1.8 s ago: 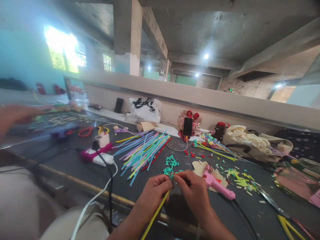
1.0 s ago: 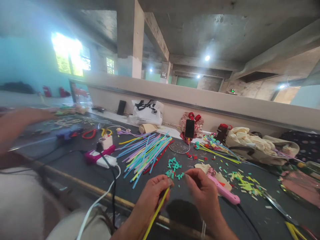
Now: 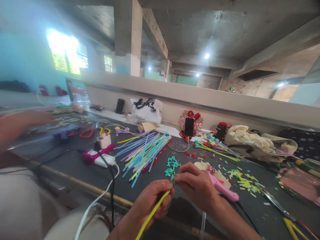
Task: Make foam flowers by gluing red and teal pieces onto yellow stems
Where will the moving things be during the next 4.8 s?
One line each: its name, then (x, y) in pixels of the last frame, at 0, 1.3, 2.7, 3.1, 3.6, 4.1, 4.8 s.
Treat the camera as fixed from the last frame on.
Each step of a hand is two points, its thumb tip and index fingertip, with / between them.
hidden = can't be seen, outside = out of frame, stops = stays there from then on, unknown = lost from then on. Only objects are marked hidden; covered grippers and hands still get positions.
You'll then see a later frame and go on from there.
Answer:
yellow stem with red and teal flower head: (155, 209) (166, 206) (172, 189) (161, 198) (162, 200) (167, 202) (176, 192)
left hand: (172, 187)/(173, 192) (180, 187)/(175, 200) (155, 166)/(158, 182) (157, 180)/(165, 164) (158, 182)/(165, 166) (169, 186)/(174, 186) (178, 192)/(176, 200)
right hand: (179, 182)/(173, 182) (177, 189)/(175, 186) (171, 191)/(170, 201) (162, 205)/(160, 216) (162, 206)/(159, 215) (166, 198)/(162, 203) (184, 197)/(181, 178)

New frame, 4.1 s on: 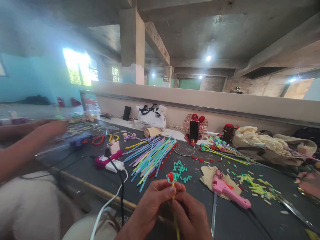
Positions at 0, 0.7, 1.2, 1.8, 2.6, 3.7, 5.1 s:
yellow stem with red and teal flower head: (174, 207) (182, 197) (188, 204) (186, 200) (172, 219) (170, 224) (170, 208)
left hand: (175, 190)/(181, 190) (185, 196)/(183, 205) (187, 205)/(188, 214) (185, 200)/(184, 213) (181, 195)/(178, 205) (183, 205)/(184, 217) (174, 182)/(178, 178)
right hand: (173, 202)/(169, 208) (190, 202)/(187, 182) (186, 207)/(182, 193) (186, 211)/(184, 179) (187, 199)/(179, 178) (188, 203)/(183, 200) (171, 188)/(172, 197)

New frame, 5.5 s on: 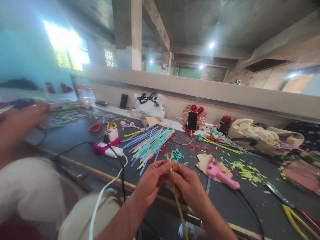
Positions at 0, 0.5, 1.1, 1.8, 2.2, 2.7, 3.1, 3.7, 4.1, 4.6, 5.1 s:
yellow stem with red and teal flower head: (175, 193) (170, 197) (165, 190) (163, 189) (159, 187) (159, 198) (159, 193) (162, 196) (170, 194) (174, 196) (173, 203)
left hand: (172, 165)/(174, 169) (167, 161)/(168, 162) (174, 163)/(172, 168) (167, 160)/(167, 163) (166, 159)/(167, 163) (167, 167)/(167, 171) (170, 168)/(168, 174) (175, 167)/(171, 172) (180, 163)/(176, 164) (183, 170)/(180, 173) (183, 169)/(181, 174)
right hand: (171, 173)/(173, 183) (166, 185)/(164, 195) (194, 197)/(190, 197) (169, 204)/(171, 207) (177, 203)/(178, 209) (188, 162)/(185, 163) (184, 166)/(182, 167) (186, 161)/(182, 162) (186, 163)/(186, 165) (186, 171)/(185, 172) (187, 169)/(187, 171)

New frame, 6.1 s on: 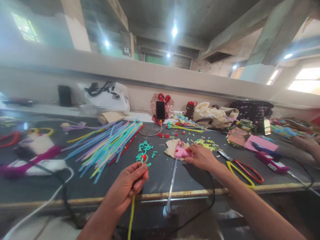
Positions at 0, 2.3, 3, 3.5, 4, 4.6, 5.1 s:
yellow stem with red and teal flower head: (134, 199) (153, 172) (147, 171) (136, 188) (150, 196) (146, 183) (138, 182)
pink hot glue gun: (184, 153) hidden hidden (169, 146) (181, 147) (156, 151) (145, 150)
left hand: (148, 167)/(146, 177) (151, 141)/(149, 143) (145, 146)/(146, 147) (146, 151)/(142, 156) (158, 157)/(158, 164) (144, 149)/(152, 150) (140, 148)/(144, 153)

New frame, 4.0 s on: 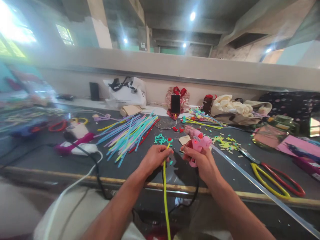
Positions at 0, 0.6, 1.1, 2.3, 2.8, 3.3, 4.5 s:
yellow stem with red and teal flower head: (165, 185) (162, 173) (155, 171) (154, 169) (150, 170) (145, 175) (150, 171)
pink hot glue gun: (199, 142) (178, 144) (170, 141) (175, 155) (179, 157) (177, 157) (176, 154)
left hand: (173, 150)/(173, 156) (161, 141)/(168, 143) (157, 139)/(161, 145) (151, 139)/(154, 142) (152, 140)/(152, 147) (153, 141)/(151, 148) (154, 141)/(152, 146)
right hand: (185, 149)/(186, 149) (165, 156)/(166, 153) (156, 150)/(156, 147) (164, 161)/(164, 163) (165, 166)/(167, 168) (162, 166)/(166, 169) (162, 162)/(163, 156)

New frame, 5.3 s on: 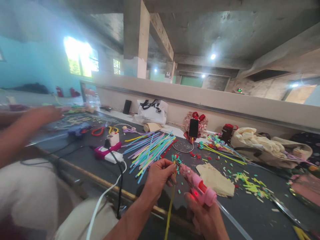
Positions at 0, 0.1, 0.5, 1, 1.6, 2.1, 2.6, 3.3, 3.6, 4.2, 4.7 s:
yellow stem with red and teal flower head: (173, 197) (172, 197) (173, 197) (171, 200) (172, 206) (174, 208) (173, 206) (174, 209) (170, 201) (166, 211) (164, 209)
pink hot glue gun: (199, 187) (200, 187) (201, 187) (225, 182) (226, 179) (229, 187) stops
left hand: (179, 165)/(175, 169) (178, 165)/(175, 169) (177, 165)/(175, 170) (178, 165)/(176, 171) (179, 166)/(179, 171) (183, 169)/(181, 176) (182, 169)/(181, 175) (186, 173)/(183, 180) (187, 177)/(183, 184) (188, 181)/(187, 190) (185, 180)/(187, 186)
right hand: (186, 191)/(184, 177) (186, 191)/(184, 178) (187, 191)/(185, 177) (207, 188)/(204, 180) (226, 186)/(227, 180) (230, 196)/(226, 184) (229, 190)/(224, 184) (193, 191)/(192, 193) (209, 182)/(206, 183) (205, 178)/(203, 180) (206, 179)/(205, 181)

